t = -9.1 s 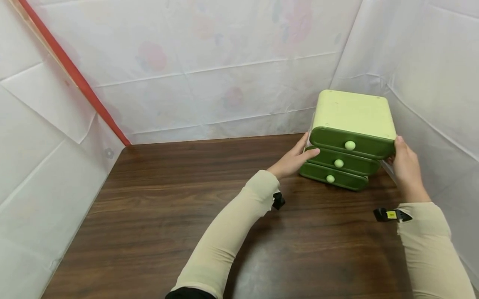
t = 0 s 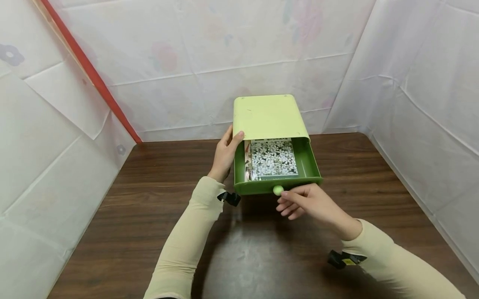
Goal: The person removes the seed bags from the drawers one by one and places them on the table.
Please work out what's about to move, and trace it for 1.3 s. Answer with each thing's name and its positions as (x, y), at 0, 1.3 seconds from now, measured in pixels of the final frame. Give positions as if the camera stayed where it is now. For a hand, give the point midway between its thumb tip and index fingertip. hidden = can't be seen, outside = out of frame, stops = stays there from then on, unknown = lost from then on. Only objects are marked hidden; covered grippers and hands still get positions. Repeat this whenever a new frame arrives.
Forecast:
right hand: (274, 199) (272, 155)

